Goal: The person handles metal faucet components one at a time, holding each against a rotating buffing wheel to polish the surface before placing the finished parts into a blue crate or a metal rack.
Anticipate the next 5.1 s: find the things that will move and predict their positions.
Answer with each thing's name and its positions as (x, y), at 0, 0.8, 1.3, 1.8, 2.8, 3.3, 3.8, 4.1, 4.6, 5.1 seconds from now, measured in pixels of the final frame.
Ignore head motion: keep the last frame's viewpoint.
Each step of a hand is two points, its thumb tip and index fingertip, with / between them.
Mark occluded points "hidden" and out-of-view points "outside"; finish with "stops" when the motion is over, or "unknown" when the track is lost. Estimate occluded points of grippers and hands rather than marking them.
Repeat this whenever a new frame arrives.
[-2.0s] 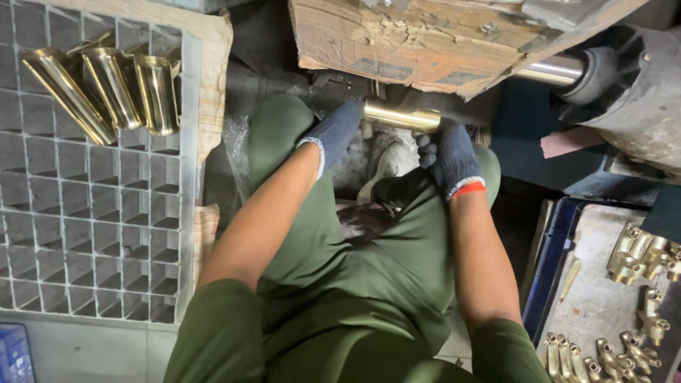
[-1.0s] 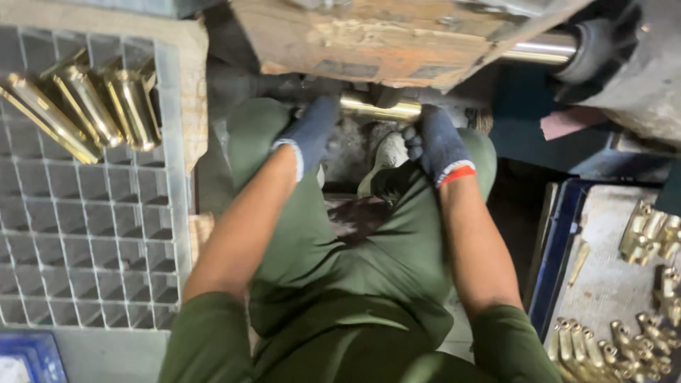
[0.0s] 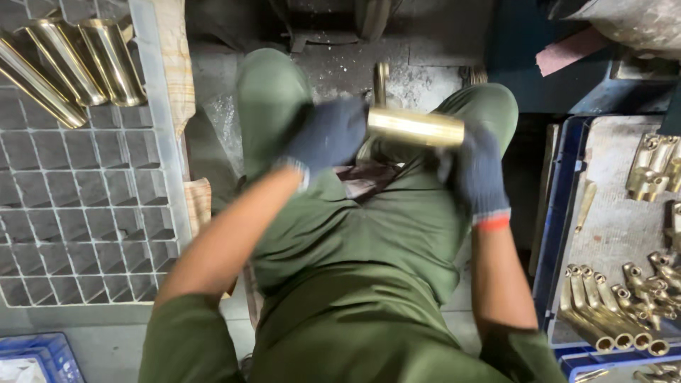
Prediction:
brass faucet body with spout: (414, 127) (375, 58) (350, 60) (382, 64) (391, 60) (356, 51) (338, 55) (391, 55) (334, 63) (403, 174)
left hand: (363, 116)/(358, 121) (325, 59)/(323, 73) (302, 66)/(307, 75) (331, 75)/(338, 71) (339, 71)/(342, 78) (309, 58)/(315, 62) (311, 82)/(309, 74) (332, 61)/(336, 74) (283, 71)/(287, 66) (334, 167)/(334, 147)
right hand: (454, 129)/(439, 127) (422, 60)/(407, 56) (405, 52)/(393, 60) (431, 55)/(416, 59) (438, 56)/(423, 73) (412, 47)/(396, 68) (394, 44)/(386, 69) (431, 48)/(418, 68) (383, 66)/(369, 79) (453, 162)/(432, 158)

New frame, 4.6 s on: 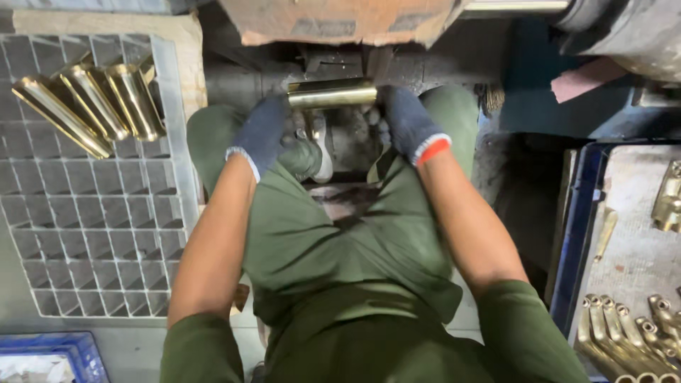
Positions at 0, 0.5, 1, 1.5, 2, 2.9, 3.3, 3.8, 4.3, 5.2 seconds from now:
brass faucet body with spout: (332, 95) (393, 208) (426, 97) (373, 87) (354, 85) (406, 83) (354, 88) (363, 85) (387, 84) (353, 83)
left hand: (283, 104)/(288, 98) (323, 203)/(322, 185) (380, 82)/(385, 86) (328, 85)/(333, 95) (320, 103)/(322, 109) (350, 87)/(356, 97) (308, 92)/(316, 95) (321, 82)/(327, 89) (339, 80)/(349, 90) (305, 79)/(311, 90)
right hand: (379, 96)/(366, 109) (444, 195)/(425, 188) (463, 95)/(446, 94) (421, 84)/(408, 86) (405, 74)/(396, 90) (446, 82)/(432, 99) (405, 82)/(394, 102) (416, 78)/(406, 97) (429, 81)/(421, 98) (396, 82)/(388, 91)

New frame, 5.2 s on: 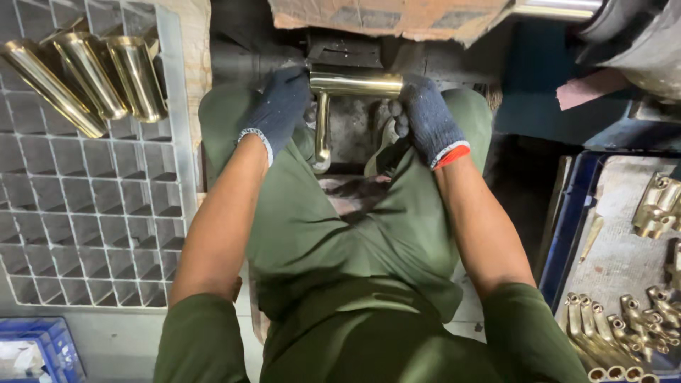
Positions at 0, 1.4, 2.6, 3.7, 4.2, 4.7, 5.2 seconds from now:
brass faucet body with spout: (354, 84) (403, 219) (154, 212) (13, 59) (6, 90) stops
left hand: (306, 77)/(311, 88) (354, 168)/(359, 161) (193, 178)/(207, 160) (39, 38)/(37, 31) (180, 176)/(179, 156) (363, 175)/(370, 173) (357, 167)/(361, 167)
right hand: (398, 87)/(389, 95) (451, 230)/(438, 217) (304, 240)/(295, 215) (341, 190)/(343, 180) (337, 200)/(338, 176) (542, 302)/(460, 246) (563, 261)/(567, 228)

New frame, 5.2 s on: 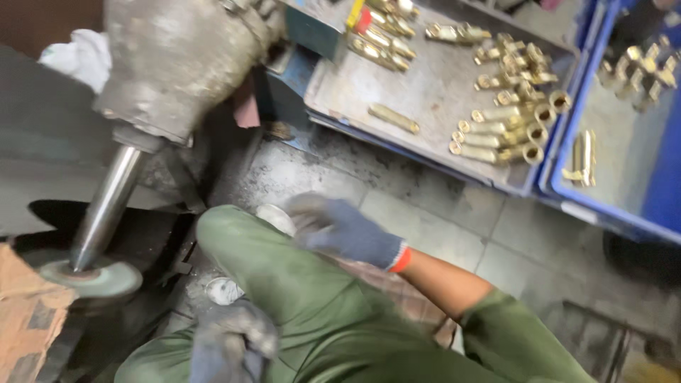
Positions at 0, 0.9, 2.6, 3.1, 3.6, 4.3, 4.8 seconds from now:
green polishing compound block: hidden (301, 27) hidden (234, 151) (139, 278) (328, 34) hidden
left hand: (238, 317)/(244, 309) (215, 353)/(219, 339) (214, 324)/(219, 322) (207, 310)/(214, 308) (197, 318)/(207, 311) (201, 323)/(207, 314) (217, 317)/(225, 317)
right hand: (317, 240)/(298, 220) (308, 88)/(321, 75) unknown

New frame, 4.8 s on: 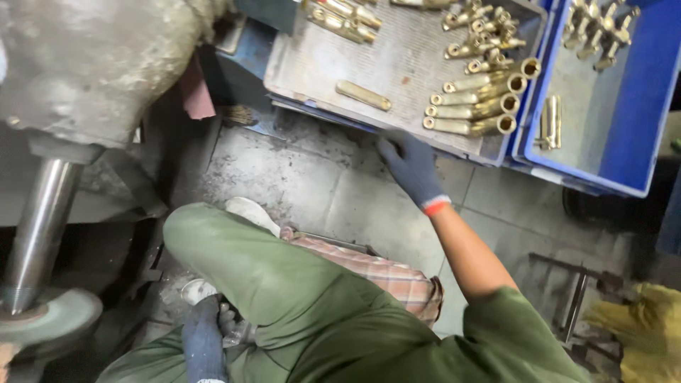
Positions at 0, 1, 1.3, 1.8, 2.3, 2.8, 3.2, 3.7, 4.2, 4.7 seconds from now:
brass faucet body with spout: (492, 78) (499, 73) (501, 74) outside outside outside outside outside outside outside
left hand: (212, 302)/(220, 298) (210, 290)/(221, 296) (202, 291)/(203, 289) (201, 362)/(196, 325) outside/(254, 365) outside/(198, 365) (196, 376)/(159, 368) (179, 378)/(147, 372) outside/(134, 382) outside/(170, 364)
right hand: (382, 142)/(382, 138) (530, 55)/(545, 49) (548, 83)/(544, 92) (292, 328)/(287, 319) (192, 376)/(185, 369) (208, 293)/(205, 294) (192, 289)/(189, 287) (188, 295)/(181, 285) (209, 340)/(205, 345) (209, 287)/(213, 308)

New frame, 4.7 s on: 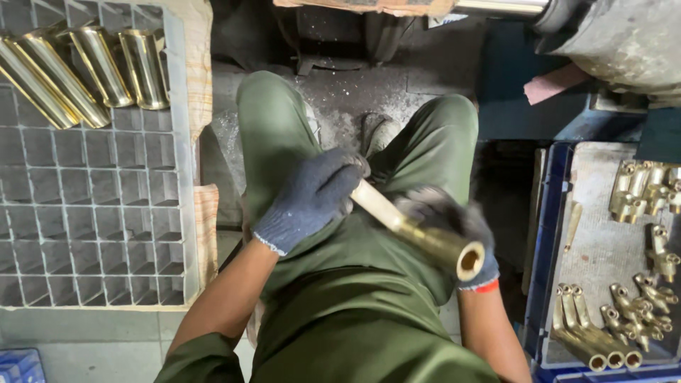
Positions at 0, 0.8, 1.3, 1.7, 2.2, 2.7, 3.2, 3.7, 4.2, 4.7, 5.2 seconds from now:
brass faucet body with spout: (415, 231) (417, 90) (408, 87) (432, 138) (436, 204) (413, 74) (427, 113) (410, 187) (354, 185) (362, 144) (353, 60)
left hand: (359, 172)/(366, 176) (343, 76)/(350, 62) (349, 70)/(352, 59) (365, 105)/(372, 94) (364, 146)/(378, 126) (352, 64)/(357, 58) (364, 78)/(371, 81) (360, 184)/(356, 139) (342, 193)/(339, 164) (344, 157)/(343, 126) (344, 65)/(331, 58)
right hand: (470, 201)/(414, 196) (425, 75)/(422, 75) (424, 61)/(414, 69) (448, 121)/(440, 116) (453, 215)/(454, 170) (433, 55)/(425, 57) (451, 88)/(439, 92) (414, 199)/(421, 175) (425, 182)/(435, 151) (434, 157)/(424, 142) (424, 62)/(413, 60)

